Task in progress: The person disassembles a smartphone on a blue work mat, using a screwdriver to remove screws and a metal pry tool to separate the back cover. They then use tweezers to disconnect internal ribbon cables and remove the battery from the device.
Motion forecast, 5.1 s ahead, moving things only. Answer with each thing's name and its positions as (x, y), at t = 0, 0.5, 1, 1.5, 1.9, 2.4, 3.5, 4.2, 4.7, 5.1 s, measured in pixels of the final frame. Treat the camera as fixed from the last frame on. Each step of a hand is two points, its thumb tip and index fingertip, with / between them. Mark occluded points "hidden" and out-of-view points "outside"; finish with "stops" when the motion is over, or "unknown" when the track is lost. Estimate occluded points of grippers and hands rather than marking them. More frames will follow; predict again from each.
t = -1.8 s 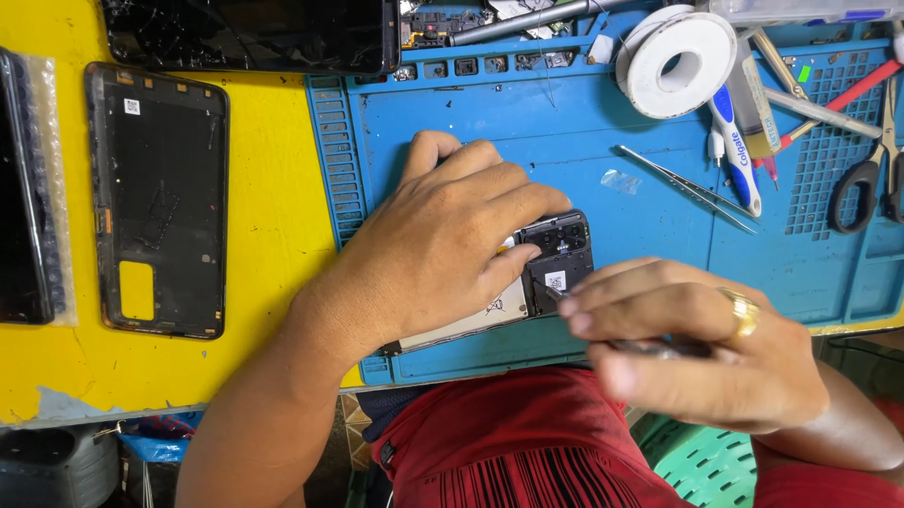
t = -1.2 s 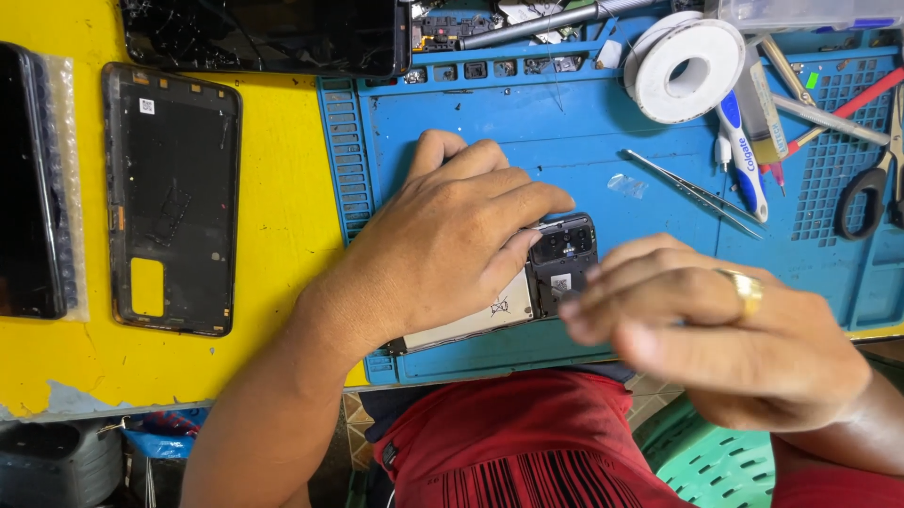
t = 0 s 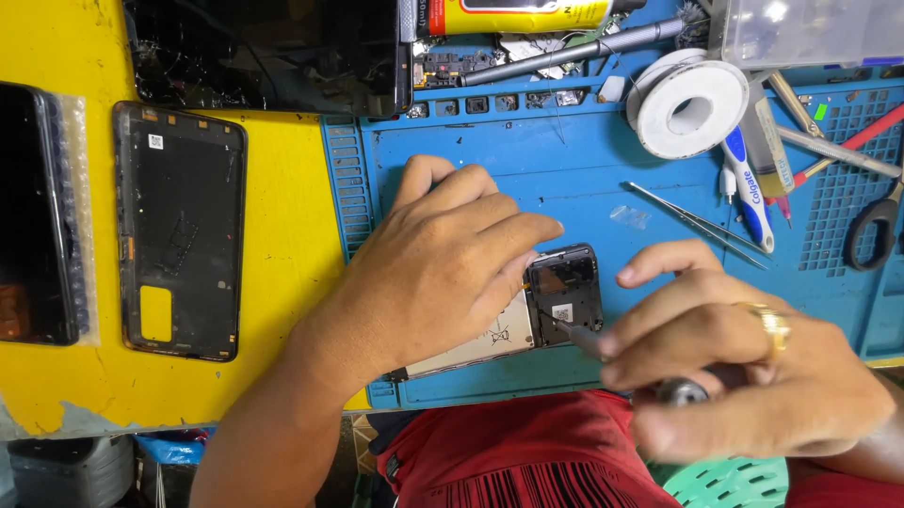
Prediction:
opened smartphone with exposed battery: (497, 325) (494, 316) (488, 303) (495, 306) (396, 299) (235, 287) (443, 294) (485, 322) stops
precision screwdriver: (600, 346) (665, 285) (738, 217) (755, 202) (682, 177) (657, 193) (691, 258) (599, 243) (592, 245) (604, 254)
small black motherboard cover: (565, 294) (565, 294) (565, 294) (571, 300) (424, 272) hidden (468, 263) (550, 307) (548, 305) (558, 317)
left hand: (527, 251)/(550, 240) (527, 265)/(529, 246) (501, 372)/(483, 265) (500, 376)/(488, 284) (394, 417)/(329, 286) (147, 392)/(219, 329) (431, 476)/(417, 292) (494, 401)/(495, 276) (484, 398)/(479, 271) (488, 409)/(464, 291)
right hand: (655, 433)/(634, 434) (681, 345)/(667, 334) (766, 225)/(857, 118) (779, 191)/(890, 77) (718, 143)/(698, 130) (688, 162)/(663, 137) (691, 212)/(669, 129) (591, 354)/(544, 259) (582, 360)/(542, 266) (589, 344)/(572, 299)

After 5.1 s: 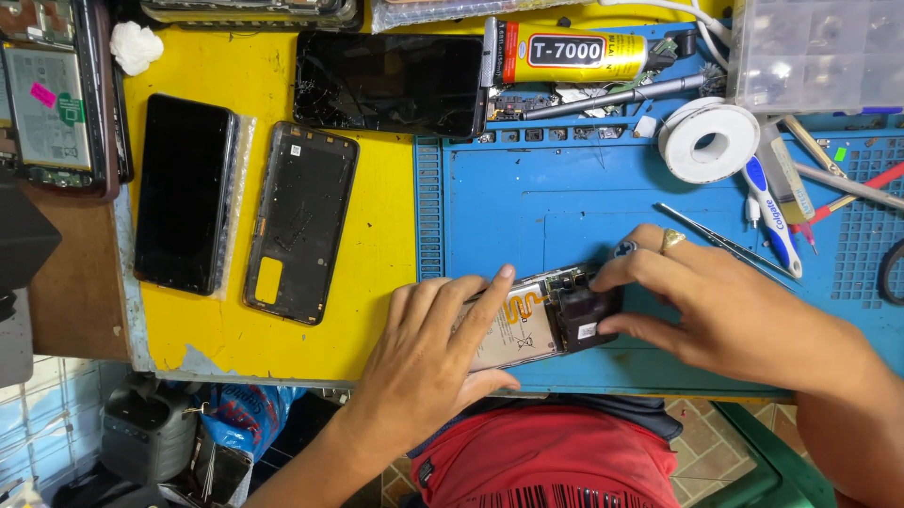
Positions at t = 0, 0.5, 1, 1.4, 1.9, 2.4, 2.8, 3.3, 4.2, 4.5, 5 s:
opened smartphone with exposed battery: (525, 320) (519, 323) (520, 324) (520, 324) (520, 324) (520, 324) (520, 324) (520, 324) (525, 315) (527, 316) (561, 316)
precision screwdriver: (626, 254) (630, 263) (656, 185) (619, 194) (628, 186) (654, 236) (637, 237) (692, 239) (783, 282) stops
small black motherboard cover: (586, 313) (564, 324) (301, 178) (310, 177) (313, 192) stops
left hand: (519, 389)/(508, 271) (545, 418)/(512, 283) (273, 199)/(276, 190) (352, 239)/(362, 246) (326, 303)/(308, 315) (342, 351)/(340, 342) (306, 248)/(308, 234) (584, 223)/(580, 235) (513, 365)/(486, 275) (515, 370)/(496, 271) (532, 336)/(542, 321)
right hand: (611, 332)/(598, 292) (601, 334)/(605, 308) (660, 216)/(610, 185) (635, 213)/(604, 198) (632, 231)/(618, 189) (684, 185)/(688, 168) (616, 247)/(615, 206) (658, 222)/(658, 194) (647, 226)/(653, 198) (630, 270)/(624, 238) (754, 191)/(730, 204)

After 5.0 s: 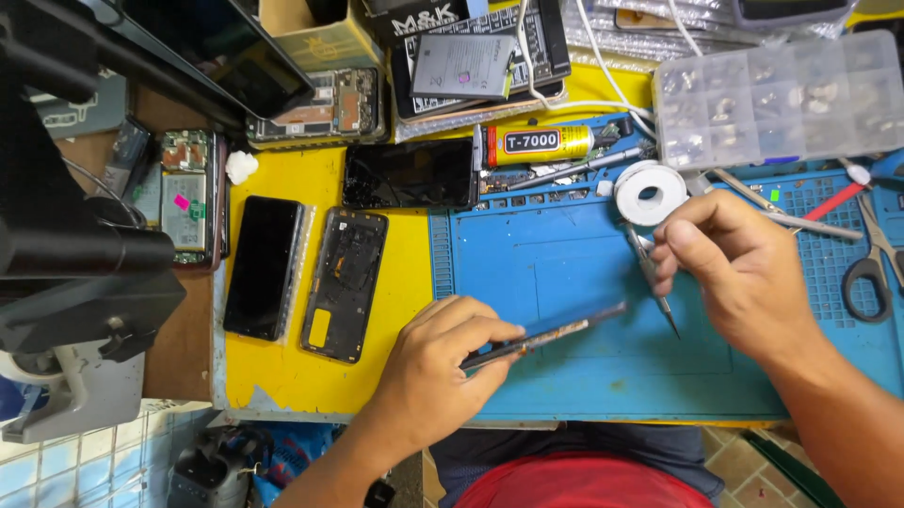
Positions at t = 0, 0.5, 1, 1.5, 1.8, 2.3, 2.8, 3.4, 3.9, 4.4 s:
opened smartphone with exposed battery: (544, 339) (562, 261) (589, 257) (550, 265) (568, 287) (569, 296) stops
left hand: (515, 350)/(517, 334) (549, 282)/(563, 284) (607, 320)/(599, 190) (563, 273)/(572, 177) (547, 264)/(611, 260) (534, 258)/(622, 293) (531, 253)/(621, 290) (527, 247)/(628, 281) (526, 252)/(627, 285) (527, 259)/(627, 281)
right hand: (673, 228)/(663, 241) (639, 270)/(626, 227) (656, 266)/(632, 221) (632, 238)/(615, 197) (623, 271)/(614, 245) (625, 277)/(617, 245) (626, 277)/(617, 249) (626, 275)/(617, 246) stops

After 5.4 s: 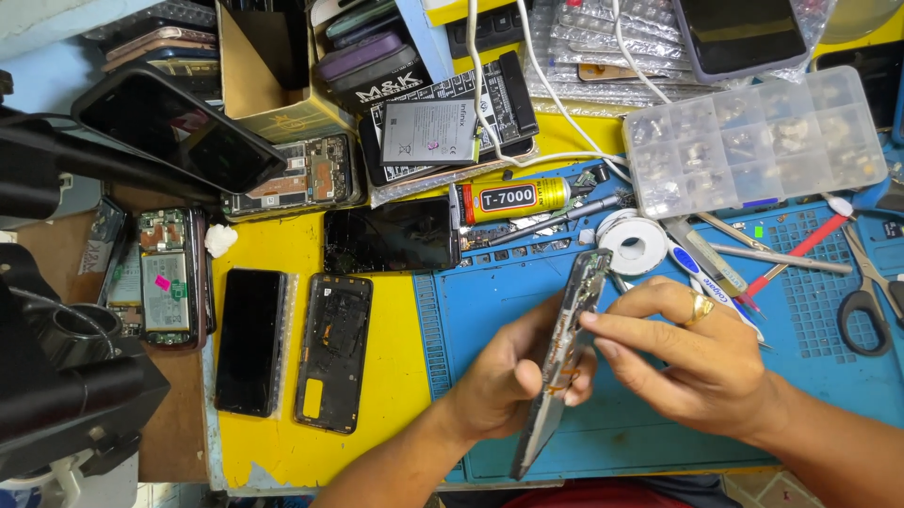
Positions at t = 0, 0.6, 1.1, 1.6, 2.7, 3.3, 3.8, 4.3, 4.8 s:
opened smartphone with exposed battery: (561, 363) (574, 352) (572, 351) (573, 346) (568, 339) (531, 296) (528, 301) (527, 301) (535, 308)
left hand: (525, 379)/(602, 299) (560, 417)/(567, 256) (558, 419)/(566, 256) (563, 425)/(563, 255) (576, 424)/(546, 247) (575, 359)/(475, 234) (583, 364)/(482, 241) (583, 362)/(486, 243) (579, 376)/(502, 234)
right hand: (605, 342)/(589, 313) (598, 349)/(598, 322) (595, 351)/(601, 326) (595, 356)/(601, 329) (596, 347)/(599, 323) (585, 333)/(584, 332) (581, 343)/(576, 339) (579, 345)/(580, 346) (577, 356)/(577, 353)

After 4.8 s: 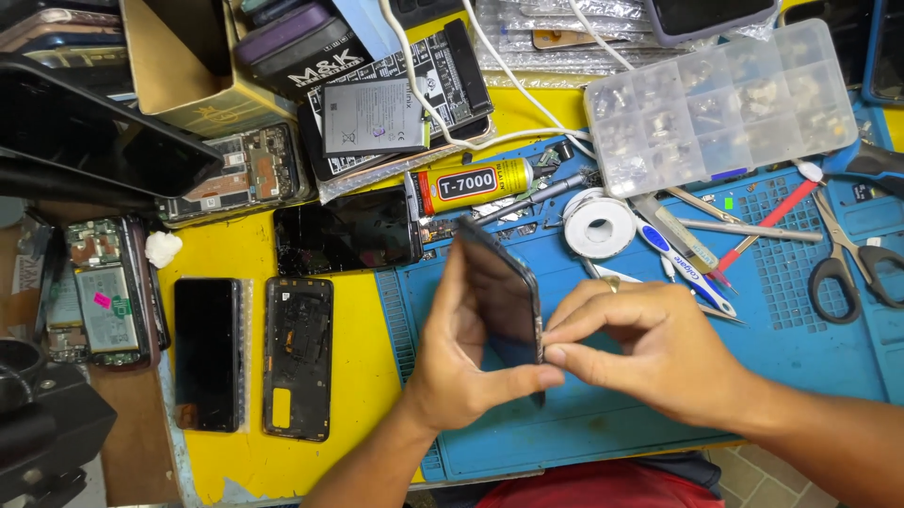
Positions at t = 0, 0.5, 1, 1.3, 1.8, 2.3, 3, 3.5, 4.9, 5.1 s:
opened smartphone with exposed battery: (504, 308) (538, 331) (516, 300) (523, 298) stops
left hand: (554, 378)/(466, 229) (568, 413)/(518, 239) (561, 353)/(443, 240) (558, 360)/(444, 242) (546, 365)/(438, 241) stops
right hand: (550, 357)/(550, 354) (563, 387)/(563, 327) (570, 325)/(577, 324) (572, 324)/(581, 335) (586, 311)/(586, 326) (580, 320)/(584, 331) stops

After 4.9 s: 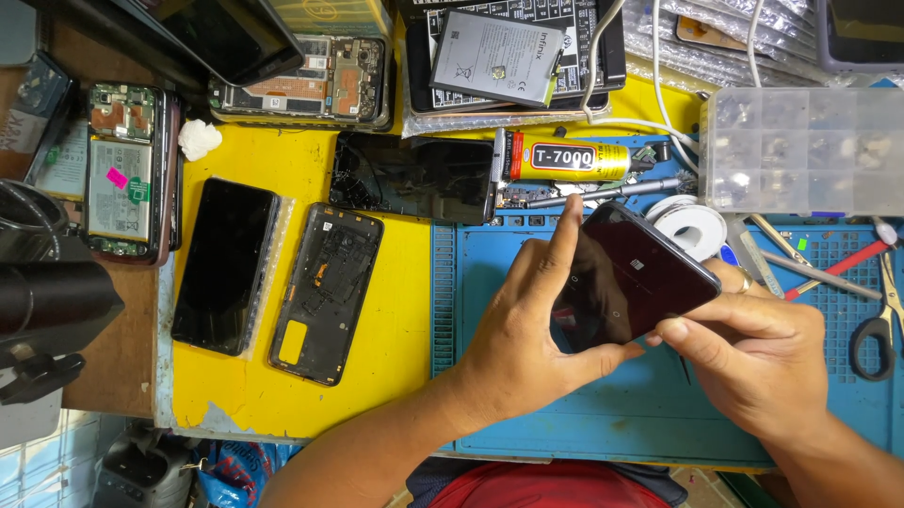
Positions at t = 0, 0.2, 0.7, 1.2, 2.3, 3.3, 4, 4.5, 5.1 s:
opened smartphone with exposed battery: (626, 282) (621, 279) (593, 323) (602, 328) (601, 340) (607, 339) (603, 343) (601, 338) (580, 329)
left hand: (641, 352)/(569, 202) (644, 350)/(566, 199) (582, 349)/(648, 293) (543, 299)/(665, 314) (557, 307)/(657, 336) (553, 301)/(670, 341) (559, 309)/(674, 325) (562, 307)/(667, 327) (538, 245)/(652, 317)
right hand: (663, 325)/(658, 325) (661, 319)/(658, 328) (682, 309)/(681, 282) (689, 302)/(693, 278) (665, 326)/(678, 305) (734, 285)/(723, 274) (729, 282)/(719, 274) (716, 281)/(707, 261) (669, 306)/(655, 294)

